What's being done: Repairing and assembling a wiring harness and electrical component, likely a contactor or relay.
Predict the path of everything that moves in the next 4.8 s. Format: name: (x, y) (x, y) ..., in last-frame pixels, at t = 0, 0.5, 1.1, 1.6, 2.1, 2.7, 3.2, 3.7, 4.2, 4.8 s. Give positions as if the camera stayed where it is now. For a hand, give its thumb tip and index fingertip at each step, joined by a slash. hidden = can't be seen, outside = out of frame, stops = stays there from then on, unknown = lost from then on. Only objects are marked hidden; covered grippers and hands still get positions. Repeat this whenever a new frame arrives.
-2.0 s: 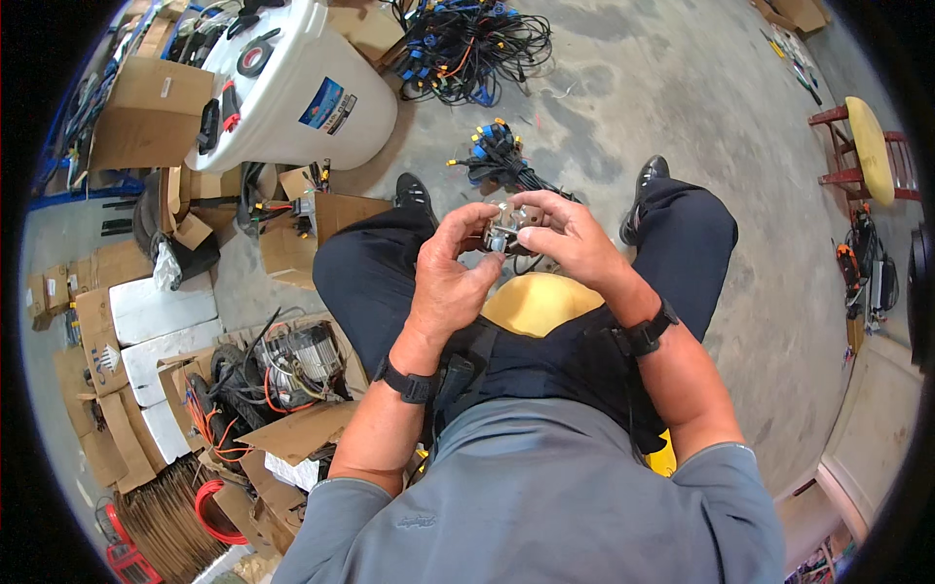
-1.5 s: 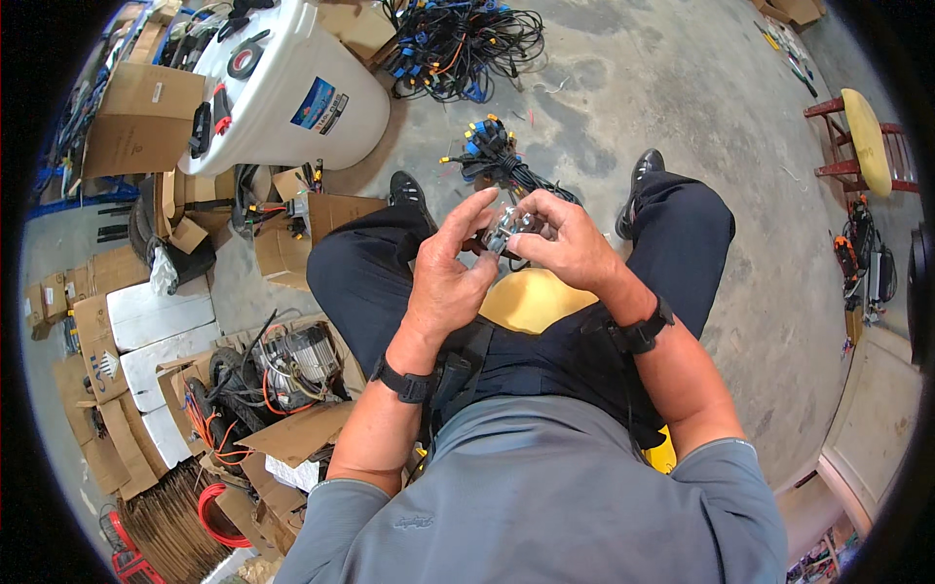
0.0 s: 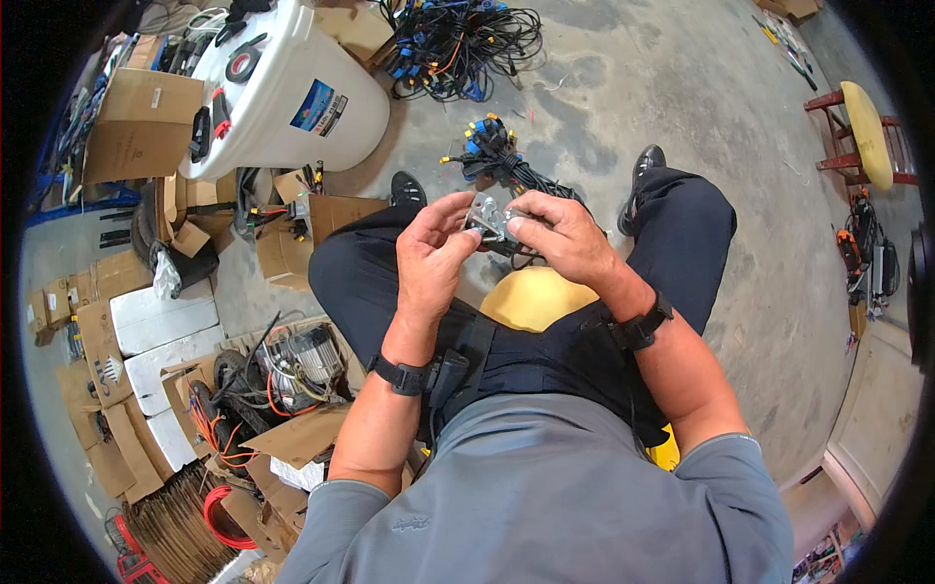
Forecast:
silver metal latch mechanism with black cable: (489, 220) (488, 228) (483, 115) (496, 64) (499, 56) (503, 57) (504, 60) (504, 58) (500, 53) (497, 46)
left hand: (475, 237)/(471, 194) (473, 229)/(478, 209) (501, 151)/(475, 89) (495, 84)/(496, 45) (505, 83)/(502, 46) (509, 83)/(504, 41) (510, 83)/(506, 42) (511, 82)/(506, 37) (500, 72)/(491, 36) (494, 59)/(480, 34)
right hand: (514, 225)/(508, 223) (508, 236)/(505, 231) (509, 119)/(507, 127) (507, 57)/(501, 47) (507, 56)/(507, 46) (518, 53)/(511, 42) (525, 56)/(511, 44) (520, 57)/(511, 43) (520, 45)/(507, 36) (521, 37)/(510, 27)

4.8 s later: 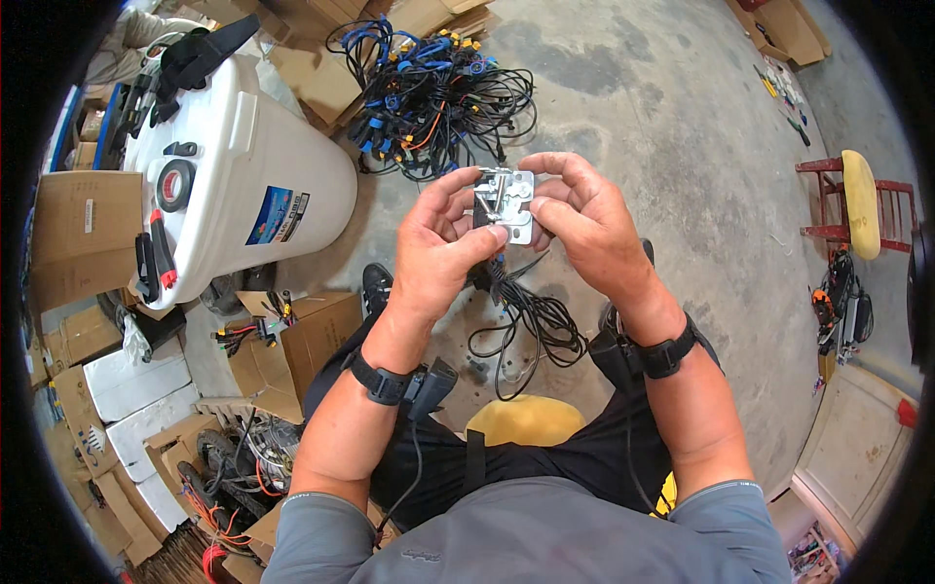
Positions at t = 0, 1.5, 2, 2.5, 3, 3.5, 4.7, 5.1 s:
silver metal latch mechanism with black cable: (504, 204) (503, 210) (485, 192) (498, 195) (502, 196) (503, 197) (501, 206) (501, 212)
left hand: (500, 230)/(480, 170) (502, 239)/(486, 172) (487, 215)/(454, 163) (504, 236)/(470, 159) (506, 238)/(480, 159) (507, 237)/(480, 161) (504, 246)/(485, 175) (504, 247)/(489, 184)
right hand: (539, 202)/(522, 170) (527, 232)/(523, 176) (518, 228)/(523, 184) (520, 235)/(528, 196) (520, 233)/(532, 198) (521, 241)/(533, 206) (527, 242)/(540, 213) (526, 255)/(540, 226)

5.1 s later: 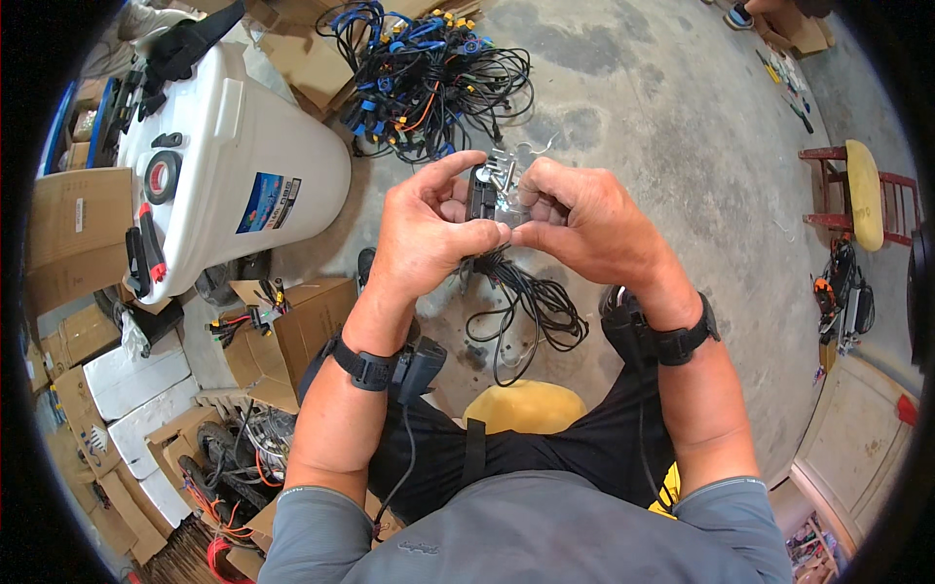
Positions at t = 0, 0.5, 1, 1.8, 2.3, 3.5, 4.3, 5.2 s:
left hand: (499, 228)/(483, 163) (495, 221)/(475, 152) (490, 220)/(477, 139) (499, 218)/(480, 146) (497, 211)/(485, 140) (505, 221)/(492, 148) (503, 224)/(493, 153) (502, 209)/(479, 147)
right hand: (522, 236)/(537, 205) (517, 230)/(532, 200) (533, 194)/(524, 133) (521, 216)/(520, 150) (528, 200)/(521, 155) (528, 205)/(516, 165) (524, 206)/(511, 176) (540, 176)/(525, 144)

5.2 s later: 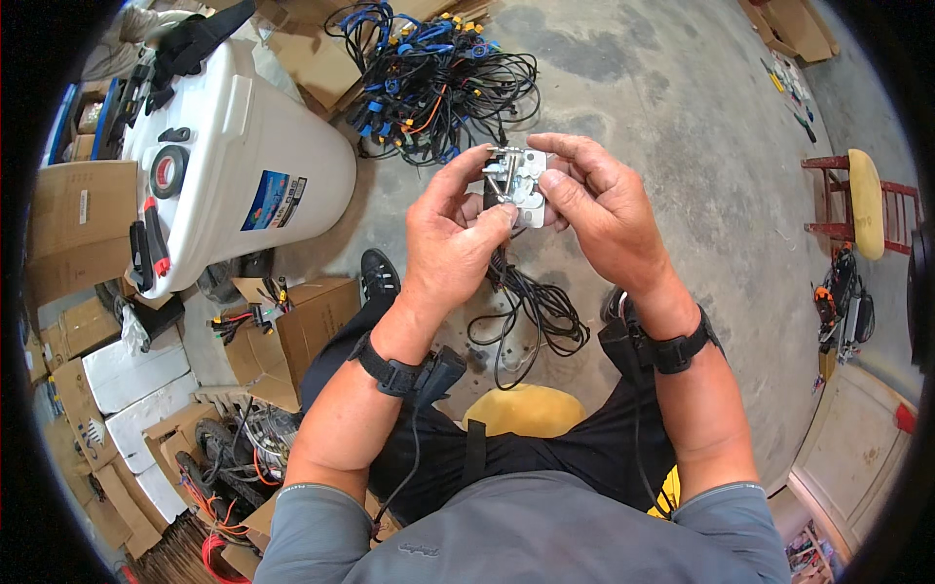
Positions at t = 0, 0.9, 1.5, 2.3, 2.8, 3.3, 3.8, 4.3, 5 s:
silver metal latch mechanism with black cable: (514, 185) (499, 156) (496, 155) (504, 162) (501, 170) (497, 170) (497, 172) (502, 166) (517, 178)
left hand: (508, 212)/(487, 151) (478, 196)/(458, 133) (479, 191)/(450, 146) (466, 183)/(455, 141) (480, 198)/(470, 145) (468, 196)/(471, 147) (471, 193)/(476, 157) (479, 186)/(481, 151) (502, 204)/(497, 157)
right hand: (546, 180)/(532, 149) (538, 181)/(524, 129) (507, 214)/(519, 141) (529, 209)/(532, 137) (538, 214)/(529, 147) (531, 218)/(527, 146) (522, 215)/(528, 150) (524, 212)/(534, 148) (528, 226)/(534, 151)

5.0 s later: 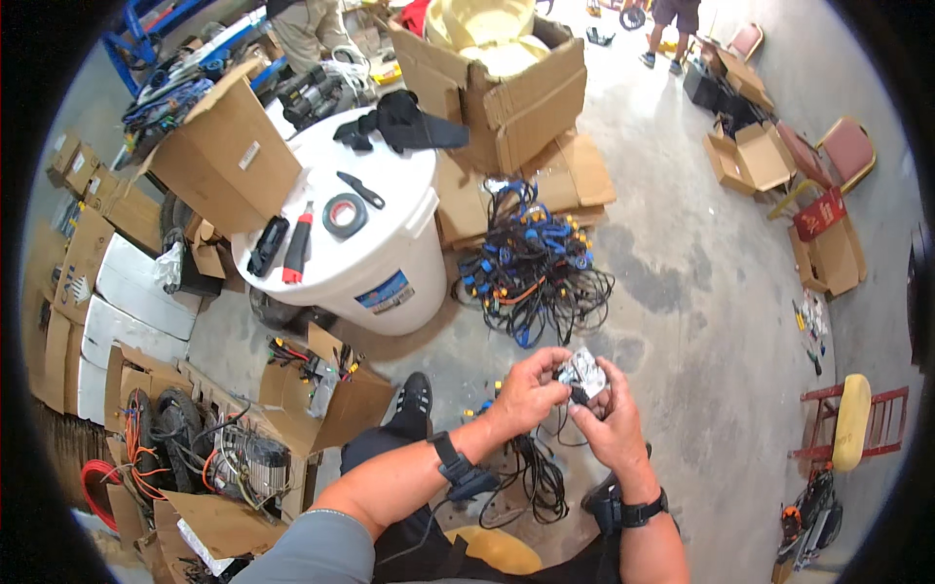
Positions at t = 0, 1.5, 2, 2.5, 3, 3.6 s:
silver metal latch mechanism with black cable: (581, 377) (592, 376) (586, 374) (581, 373) (573, 355) (564, 358)
left hand: (565, 390)/(574, 358) (579, 385)/(591, 356) (570, 385)/(582, 352) (562, 382)/(575, 348) (558, 371)/(559, 341) (558, 368)/(552, 340)
right hand: (575, 411)/(598, 362) (582, 402)/(600, 366) (574, 400)/(595, 362) (575, 400)/(594, 360) (589, 387)/(591, 374) (586, 388)/(580, 380)

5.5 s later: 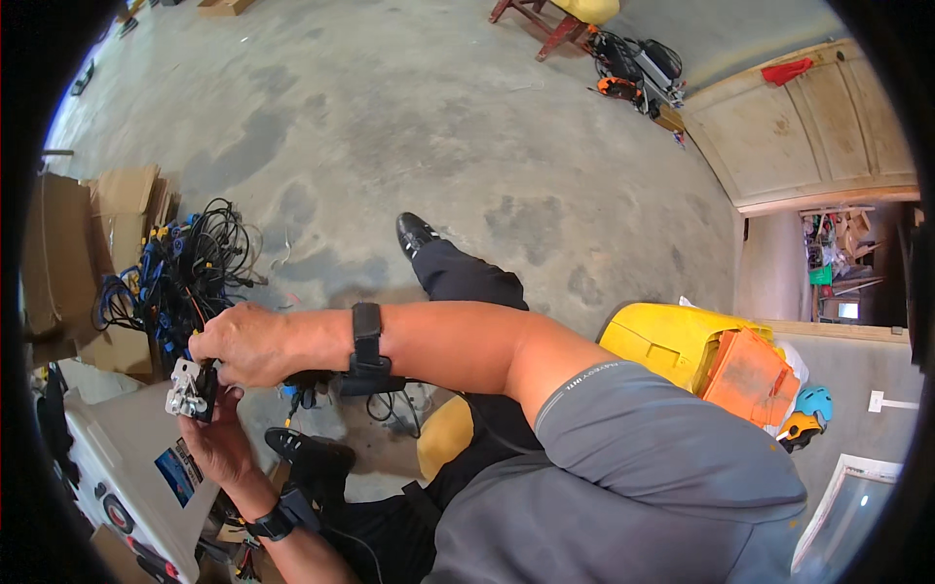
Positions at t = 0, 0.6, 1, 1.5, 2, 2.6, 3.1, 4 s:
silver metal latch mechanism with black cable: (191, 390) (181, 407) (153, 437) (146, 461) (158, 440) (196, 399) (205, 377) (230, 366)
left hand: (177, 420)/(181, 376) (161, 433)/(155, 379) (137, 457)/(134, 425) (136, 463)/(131, 450) (139, 468)/(134, 418) (170, 426)/(173, 365) (184, 402)/(180, 361) (232, 392)/(205, 353)
right hand: (223, 379)/(206, 365) (223, 379)/(217, 361) (224, 356)/(229, 345) (242, 317)/(245, 310) (260, 332)/(249, 316) (239, 390)/(232, 376) (238, 375)/(233, 357) (239, 372)/(225, 350)

